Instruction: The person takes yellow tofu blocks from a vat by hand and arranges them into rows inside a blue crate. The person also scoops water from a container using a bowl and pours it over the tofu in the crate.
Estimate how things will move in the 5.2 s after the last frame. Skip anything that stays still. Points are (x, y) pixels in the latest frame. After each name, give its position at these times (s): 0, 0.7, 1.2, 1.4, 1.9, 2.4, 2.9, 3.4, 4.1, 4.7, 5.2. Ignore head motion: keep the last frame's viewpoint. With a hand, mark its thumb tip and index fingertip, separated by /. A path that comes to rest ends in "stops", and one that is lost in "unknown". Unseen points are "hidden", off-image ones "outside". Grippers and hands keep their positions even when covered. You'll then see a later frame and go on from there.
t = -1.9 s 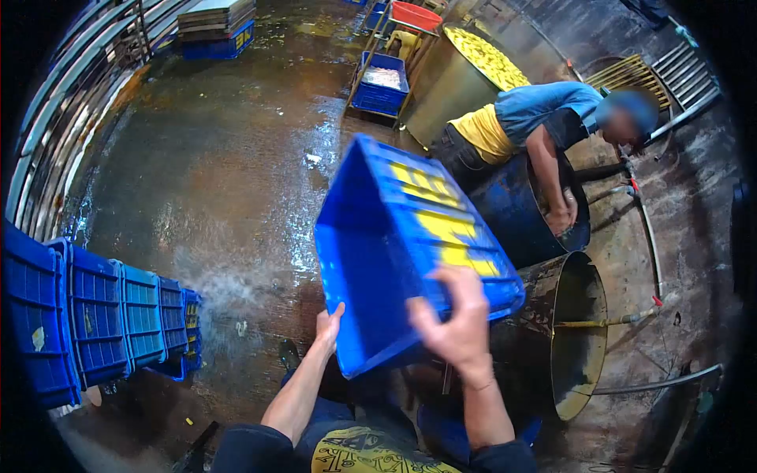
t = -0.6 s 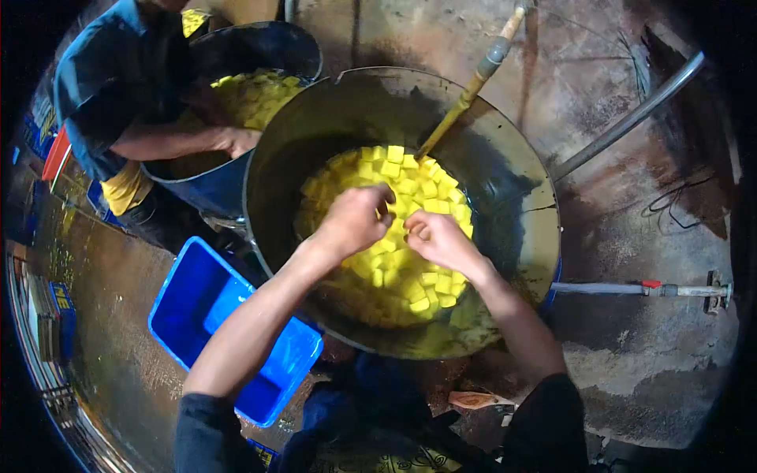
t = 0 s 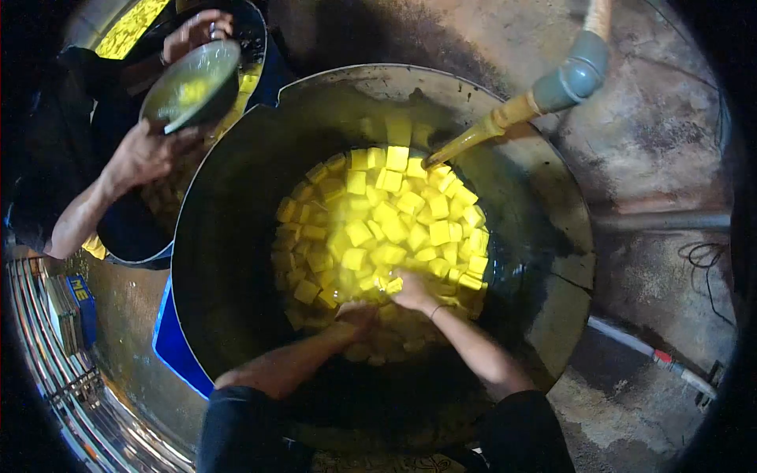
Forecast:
handful of yellow tofu blocks: hidden (376, 227) (374, 235) (363, 235) (109, 280) (207, 401) (254, 376) (285, 359) hidden hidden hidden
left hand: (366, 317)/(366, 314) (361, 253)/(360, 234) (357, 221)/(367, 214) (347, 220)/(363, 208) (84, 289)/(79, 233) (194, 399)/(194, 384) (234, 371)/(259, 358) (274, 351)/(289, 355) (366, 304)/(370, 293) (386, 283)/(382, 279) (375, 242)/(378, 233)
right hand: (393, 294)/(393, 276) (396, 224)/(401, 210) (373, 233)/(379, 218) (363, 229)/(370, 208) (379, 287)/(373, 276) (220, 465)/(203, 448) (242, 387)/(249, 380) (267, 365)/(272, 350) (407, 304)/(405, 294) (402, 241)/(408, 232) (400, 255)/(406, 245)

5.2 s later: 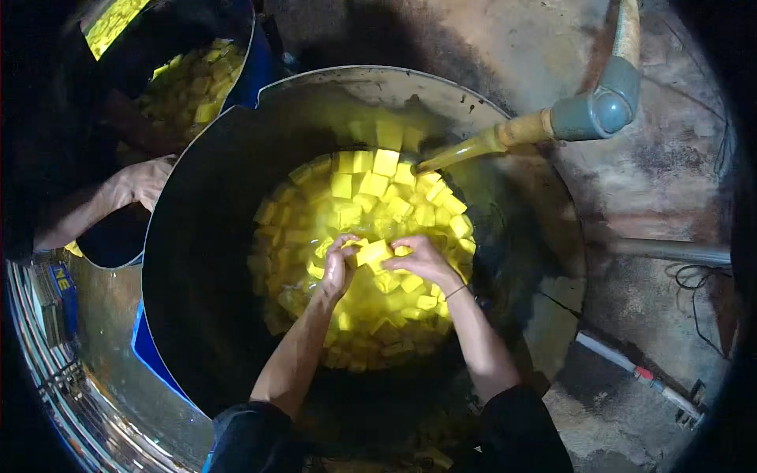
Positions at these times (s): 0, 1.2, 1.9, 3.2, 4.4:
handful of yellow tofu blocks: (371, 252) (121, 389) (229, 405) hidden hidden
left hand: (358, 251)/(361, 242) (107, 397)/(98, 375) (201, 407)/(217, 392) (364, 369)/(362, 348) (348, 252)/(344, 235)
right hand: (384, 268)/(390, 257) (238, 418)/(218, 390) (211, 418)/(215, 411) (381, 327)/(381, 318) (353, 226)/(353, 210)

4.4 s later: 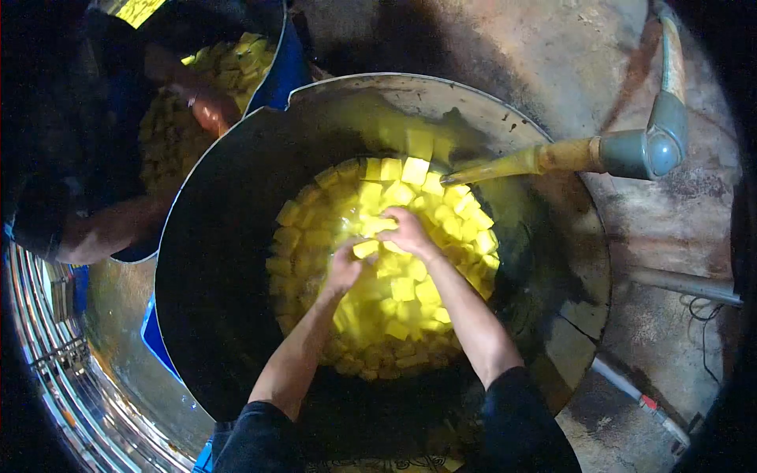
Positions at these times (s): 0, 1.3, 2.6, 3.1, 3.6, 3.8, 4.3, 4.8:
handful of yellow tofu blocks: (373, 236) (159, 261) (264, 343) (280, 343) stops
left hand: (372, 261)/(369, 243) (106, 277)/(105, 235) (239, 350)/(255, 345) (251, 358)/(254, 354) (378, 349)/(386, 329) (382, 330)/(387, 308) (387, 296)/(395, 282) (374, 252)/(379, 244)
right hand: (379, 235)/(380, 218) (383, 296)/(388, 279) (248, 356)/(259, 338) (227, 393)/(227, 383) (414, 325)/(420, 322) (405, 315)/(398, 295) (410, 250)/(415, 238) (391, 218)/(400, 203)

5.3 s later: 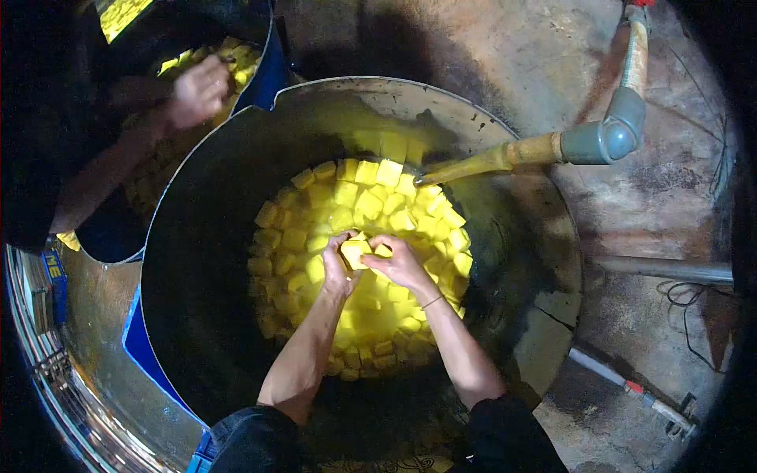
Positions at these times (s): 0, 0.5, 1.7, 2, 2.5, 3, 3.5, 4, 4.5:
handful of yellow tofu blocks: (358, 251) (338, 241) (220, 426) (212, 386) (236, 380) stops
left hand: (342, 236)/(352, 232) (316, 222)/(338, 215) (194, 413)/(210, 392) (193, 420)/(206, 407) (178, 400)/(187, 391) (355, 336)/(357, 319) (327, 323)/(324, 317) (335, 279)/(331, 270) (333, 235)/(339, 230)
right hand: (364, 264)/(369, 254) (374, 245)/(379, 244) (214, 444)/(197, 419) (203, 391)/(213, 377) (191, 404)/(188, 389) (378, 343)/(380, 325) (364, 329)/(359, 315) (367, 226)/(377, 206) (377, 247)/(377, 235)

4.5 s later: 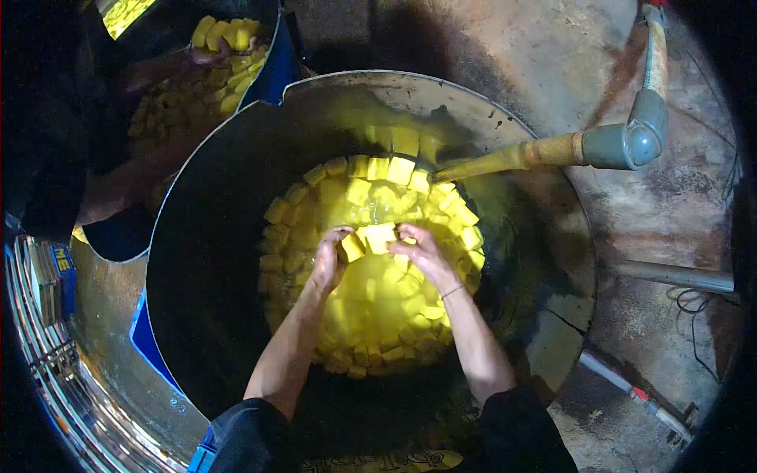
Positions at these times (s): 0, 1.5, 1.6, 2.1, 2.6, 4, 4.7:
handful of yellow tofu blocks: (370, 240) (164, 418) (177, 449) (206, 391) (239, 352) hidden hidden
left hand: (344, 232)/(351, 227) (152, 406)/(144, 380) (171, 414)/(166, 392) (192, 384)/(209, 366) (207, 389)/(217, 381) (353, 306)/(351, 298) (344, 248)/(350, 243)
right hand: (389, 245)/(389, 233) outside/(196, 471) outside/(181, 464) (202, 395)/(201, 388) (233, 353)/(244, 332) (394, 271)/(393, 266) (381, 258)/(385, 243)

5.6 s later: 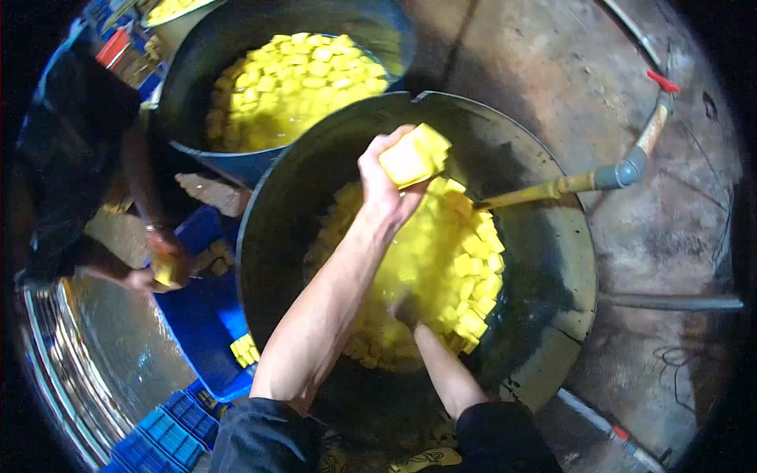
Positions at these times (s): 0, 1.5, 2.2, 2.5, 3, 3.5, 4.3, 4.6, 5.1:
handful of yellow tofu blocks: (414, 156) (241, 329) hidden hidden hidden hidden (228, 329) (228, 329) hidden
handful of yellow tofu blocks: hidden hidden hidden hidden hidden (419, 247) (187, 239) (407, 189) (403, 240)
left hand: (394, 134)/(411, 127) (202, 365)/(217, 362) (409, 313)/(430, 293) (388, 323)/(392, 314) (411, 297)/(407, 292) (403, 262)/(405, 251) (242, 74)/(260, 70) (391, 242)/(395, 239) (378, 244)/(384, 248)
right hand: (387, 302)/(394, 294) (220, 337)/(235, 320) (404, 327)/(409, 312) (427, 330)/(429, 324) (437, 273)/(439, 268) (421, 251)/(426, 237) (195, 254)/(180, 225) (373, 180)/(391, 183) (397, 241)/(401, 228)

